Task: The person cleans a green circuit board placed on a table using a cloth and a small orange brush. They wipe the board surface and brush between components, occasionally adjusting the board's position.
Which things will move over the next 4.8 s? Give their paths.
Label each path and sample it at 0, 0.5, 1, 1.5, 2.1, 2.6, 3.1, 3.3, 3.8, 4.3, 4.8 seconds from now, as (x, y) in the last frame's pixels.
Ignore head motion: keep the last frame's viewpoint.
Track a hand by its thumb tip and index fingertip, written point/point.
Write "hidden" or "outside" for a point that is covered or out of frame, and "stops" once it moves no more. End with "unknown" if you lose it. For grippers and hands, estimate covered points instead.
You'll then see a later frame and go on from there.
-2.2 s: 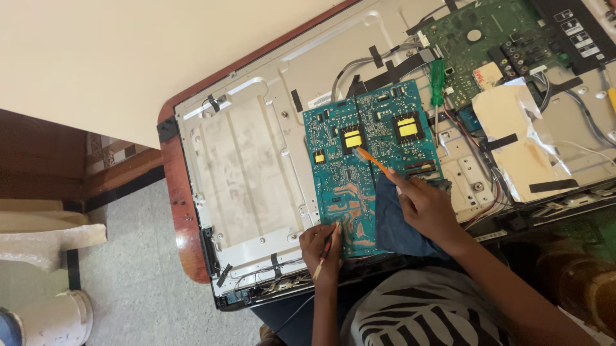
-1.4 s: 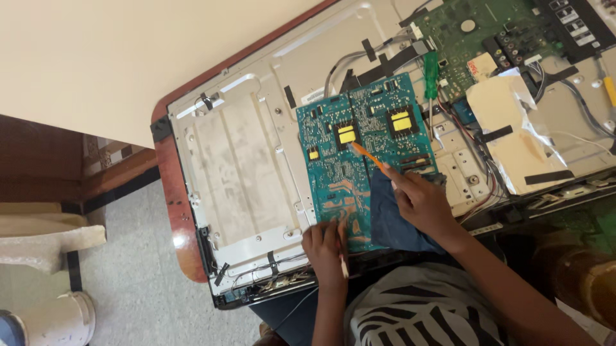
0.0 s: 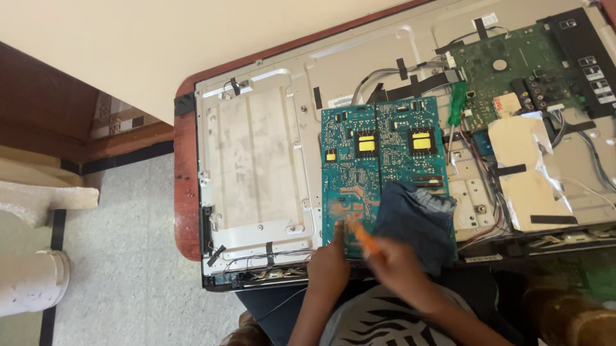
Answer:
orange toothbrush: (364, 237) (400, 177) (373, 181) (340, 173) (341, 168) stops
thin metal scraper with red grip: hidden (341, 230) (338, 220) (340, 223) (342, 222) (340, 221) (338, 225) (343, 214) (326, 228) (319, 221) (328, 217)
left hand: (343, 260)/(336, 222) (336, 253)/(337, 224) (333, 234)/(339, 214) (335, 237)/(343, 217) (334, 246)/(341, 220) (334, 239)/(340, 216) (332, 242)/(342, 220) (333, 231)/(345, 210) (321, 237)/(339, 220) (313, 230)/(331, 218) (319, 226)/(334, 215)
right hand: (367, 251)/(366, 245) (401, 196)/(400, 183) (388, 196)/(384, 183) (355, 181)/(346, 161) (356, 179)/(346, 159) (357, 181)/(349, 158) (355, 178)/(346, 158) stops

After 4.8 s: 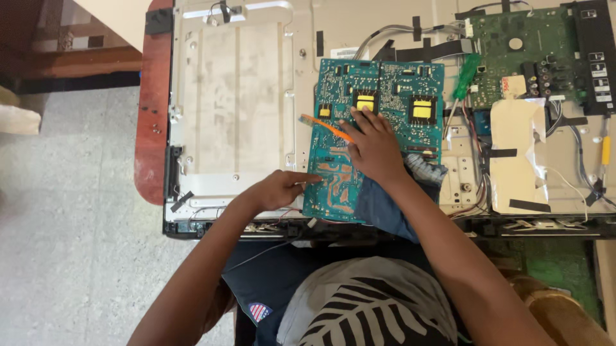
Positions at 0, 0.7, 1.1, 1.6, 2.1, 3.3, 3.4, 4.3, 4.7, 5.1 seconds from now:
orange toothbrush: (337, 133) (337, 132) (338, 133) (335, 135) (339, 135) (337, 132) (339, 131) (371, 206) (353, 214) (369, 178)
thin metal scraper with red grip: (312, 181) (312, 179) (311, 181) (311, 180) (307, 182) (314, 178) (313, 178) (274, 214) (284, 209) (284, 209)
left hand: (302, 188)/(318, 180) (312, 180)/(290, 185) (312, 182)/(293, 194) (310, 182)/(290, 193) (307, 184)/(288, 195) (315, 181)/(294, 190) (315, 182)/(293, 191) (278, 212)/(274, 209) (289, 211)/(281, 207) (288, 211)/(282, 208)
right hand: (350, 143)/(342, 122) (352, 143)/(344, 122) (353, 143)/(346, 122) (350, 147)/(344, 125) (352, 145)/(346, 125) (352, 143)/(344, 122) (353, 141)/(345, 122) (390, 223)/(373, 198) (387, 233)/(359, 207) (392, 225)/(370, 198)

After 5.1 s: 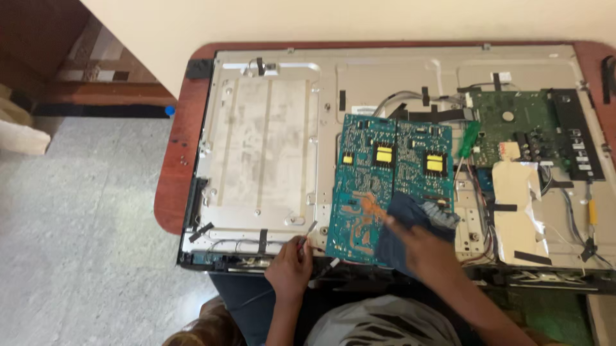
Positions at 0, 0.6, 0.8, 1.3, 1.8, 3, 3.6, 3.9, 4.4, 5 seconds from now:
orange toothbrush: (385, 217) (370, 231) (344, 263) (404, 197) (408, 195) (405, 195) (410, 194) (409, 193) (389, 201) (377, 237)
thin metal scraper with red grip: (303, 240) (299, 247) (297, 240) (339, 241) (335, 234) (328, 220) (333, 216) (340, 218) (329, 215) (298, 259)
left hand: (308, 242)/(301, 239) (305, 240)/(297, 233) (301, 245)/(283, 225) (337, 269)/(334, 235) (333, 242)/(327, 241) (331, 222)/(310, 224) (333, 218)/(321, 214) (341, 221)/(328, 207) (330, 214)/(313, 224) (299, 259)/(294, 272)
right hand: (406, 264)/(386, 236) (400, 256)/(385, 230) (389, 277)/(364, 255) (417, 229)/(416, 204) (424, 225)/(425, 198) (422, 224)/(428, 197) (430, 223)/(435, 196) (428, 224)/(433, 196) (411, 237)/(408, 209) (393, 264)/(377, 242)

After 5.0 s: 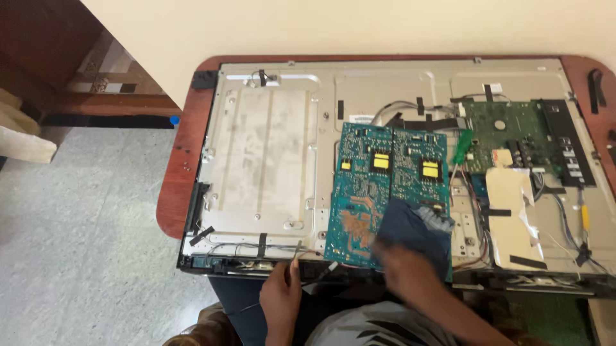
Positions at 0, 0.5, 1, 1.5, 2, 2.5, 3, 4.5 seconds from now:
orange toothbrush: (372, 242) (377, 232) (375, 226) (403, 211) (411, 209) stops
thin metal scraper with red grip: (294, 262) (293, 259) (313, 257) (338, 274) (336, 254) (327, 246) (326, 240) (344, 261)
left hand: (295, 262)/(290, 275) (296, 262)/(290, 279) (313, 255)/(310, 263) (340, 256)/(344, 260) (337, 251)/(341, 267) (328, 249)/(330, 269) (326, 243)/(328, 262) (343, 261)/(342, 287)
right hand: (388, 268)/(372, 246) (395, 266)/(384, 243) (394, 250)/(381, 235) (386, 241)/(384, 222) (342, 245)/(342, 227) (340, 248)/(345, 198) (340, 235)/(346, 191) (344, 268)/(348, 264)

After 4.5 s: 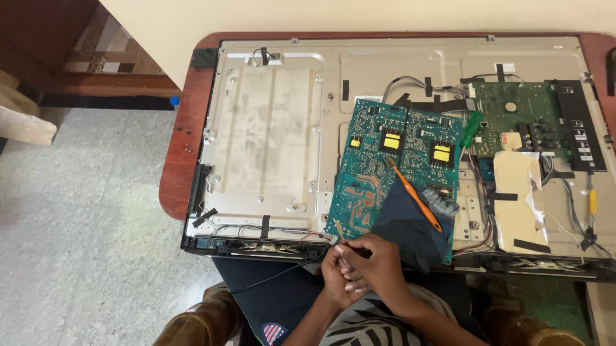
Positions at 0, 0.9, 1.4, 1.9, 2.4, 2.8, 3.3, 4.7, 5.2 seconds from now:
thin metal scraper with red grip: (342, 242) (342, 258) (347, 256) (350, 241) (350, 242) (353, 225) (351, 237) (352, 227) (350, 224)
left hand: (341, 243)/(340, 268) (339, 260)/(352, 269) (339, 255)/(345, 269) (342, 237)/(355, 269) (347, 248)/(360, 270) (356, 246)/(343, 221) (351, 265)/(353, 233) (356, 223)/(358, 213) (357, 215)/(358, 208)
right hand: (342, 250)/(346, 245) (344, 266)/(339, 254) (346, 261)/(339, 251) (353, 234)/(338, 243) (352, 240)/(351, 248) (355, 228)/(349, 236) (357, 233)/(350, 237) (371, 212)/(372, 205) (372, 211)/(373, 205)

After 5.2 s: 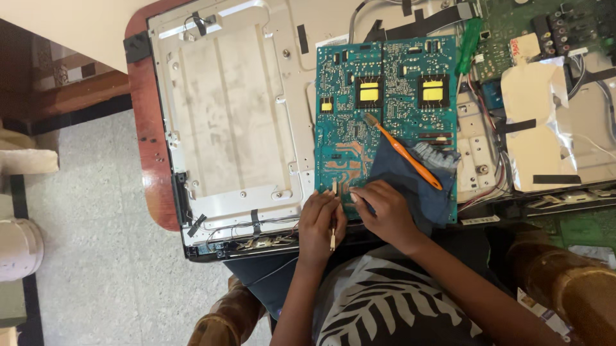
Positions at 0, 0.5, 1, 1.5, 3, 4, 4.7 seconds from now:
right hand: (355, 197)/(354, 189) (354, 199)/(354, 191) (353, 197)/(351, 186) (347, 207)/(344, 173) (384, 188)/(369, 169) stops

